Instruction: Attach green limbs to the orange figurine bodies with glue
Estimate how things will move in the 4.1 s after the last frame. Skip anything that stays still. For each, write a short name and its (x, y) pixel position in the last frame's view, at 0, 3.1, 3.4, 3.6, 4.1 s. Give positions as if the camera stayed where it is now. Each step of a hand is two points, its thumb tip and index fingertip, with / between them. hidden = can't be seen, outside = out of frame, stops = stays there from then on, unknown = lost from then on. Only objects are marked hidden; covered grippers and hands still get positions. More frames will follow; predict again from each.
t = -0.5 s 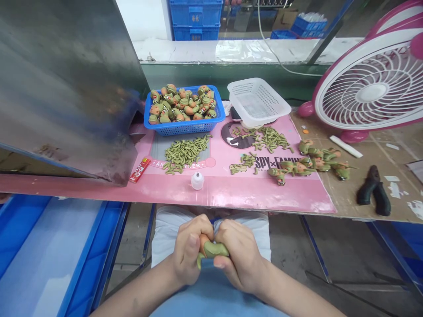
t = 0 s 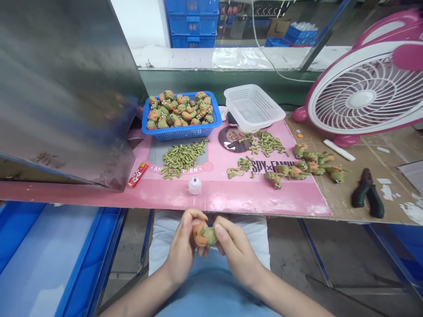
clear glue bottle: (195, 186) hidden (259, 280) stops
left hand: (186, 214)/(206, 223) (194, 242)/(200, 226) (193, 241)/(200, 227) (194, 241)/(200, 227) (197, 241)/(202, 226)

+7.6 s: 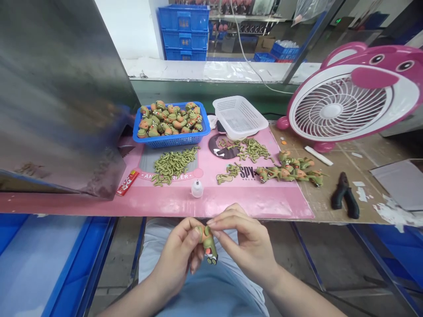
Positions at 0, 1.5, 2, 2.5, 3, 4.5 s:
orange and green figurine: (208, 242) (209, 249) (198, 230) (245, 200) (267, 187) (267, 187)
clear glue bottle: (197, 189) (197, 189) (197, 189) (197, 189) (197, 189) (268, 258)
small green limb: (207, 231) (211, 239) (195, 223) hidden hidden hidden
left hand: (203, 225)/(204, 238) (209, 232)/(209, 238) (189, 222)/(197, 218) (196, 215)/(203, 209) (164, 200)/(170, 200) (182, 235)/(190, 241)
right hand: (214, 228)/(210, 232) (215, 235)/(214, 241) (210, 241)/(212, 224) (247, 208)/(243, 202) (237, 200)/(243, 187) (271, 272)/(253, 234)

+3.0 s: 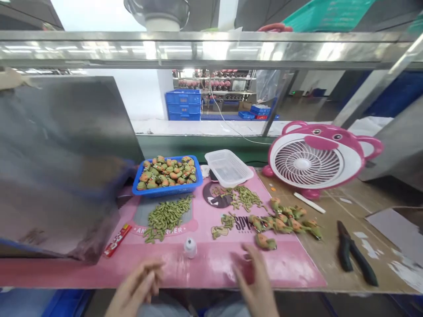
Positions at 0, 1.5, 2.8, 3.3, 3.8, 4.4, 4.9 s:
clear glue bottle: (190, 248) outside outside outside (192, 292) (176, 254) (175, 255)
orange and green figurine: hidden outside outside outside outside (128, 292) (117, 294)
left hand: (155, 267)/(162, 265) outside outside outside outside (119, 284)/(127, 287) (108, 288)/(117, 290)
right hand: (236, 263)/(240, 245) outside outside outside unknown

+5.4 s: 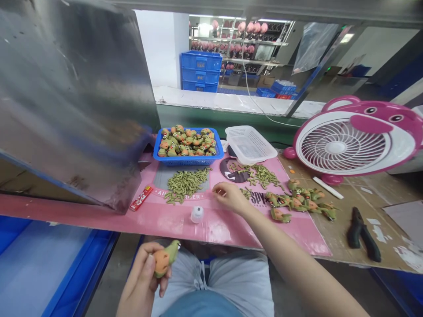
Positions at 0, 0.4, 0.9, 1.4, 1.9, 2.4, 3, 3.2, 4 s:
clear glue bottle: (197, 214) (197, 214) (197, 214) (197, 214) (197, 214) (203, 214) (277, 287) (266, 311) (257, 308)
orange and green figurine: (165, 259) (206, 267) (215, 278) (217, 277) (196, 267) (183, 256) (198, 269) (200, 269) (204, 271)
small green limb: (214, 191) (223, 261) (226, 269) (224, 268) (202, 255) (196, 264) (199, 251) (202, 252) (206, 254)
left hand: (156, 249)/(164, 251) (200, 256)/(202, 264) (214, 262)/(211, 274) (215, 254)/(212, 274) (196, 250)/(195, 263) (184, 271)/(179, 253) (194, 252)/(191, 269) (196, 252)/(195, 271) (200, 253)/(197, 273)
right hand: (209, 192)/(210, 193) (228, 263)/(230, 253) (229, 278)/(232, 263) (222, 273)/(231, 269) (217, 239)/(213, 222) (200, 220)/(202, 211) (277, 298)/(262, 262) outside/(256, 280) outside/(250, 282)

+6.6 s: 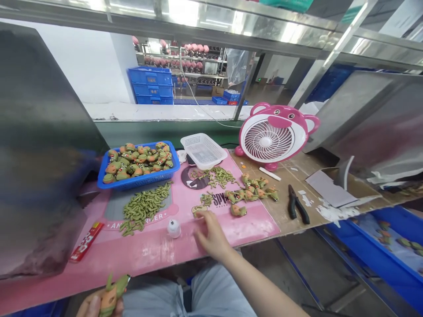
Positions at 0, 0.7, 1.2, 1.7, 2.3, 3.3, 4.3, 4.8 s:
orange and green figurine: hidden hidden (174, 293) (176, 298) (182, 301) outside outside outside
small green limb: hidden hidden (180, 271) (176, 287) (178, 289) (183, 311) (166, 306) (159, 308)
right hand: (198, 230)/(194, 215) (197, 204)/(199, 199) (181, 261)/(183, 257) (178, 284)/(179, 281) (180, 283)/(180, 287) (183, 299)/(196, 312) (189, 206)/(188, 206) (159, 213)/(162, 209)

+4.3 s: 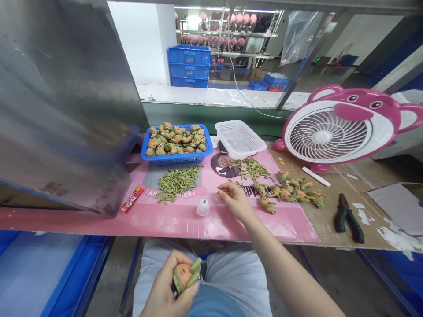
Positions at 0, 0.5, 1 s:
orange and green figurine: (184, 276) (178, 277) (172, 277)
small green limb: (193, 280) (186, 279) (180, 277)
small green limb: (196, 265) (189, 264) (182, 263)
right hand: (218, 189)/(215, 189) (188, 189)/(190, 186) (199, 177)/(204, 181)

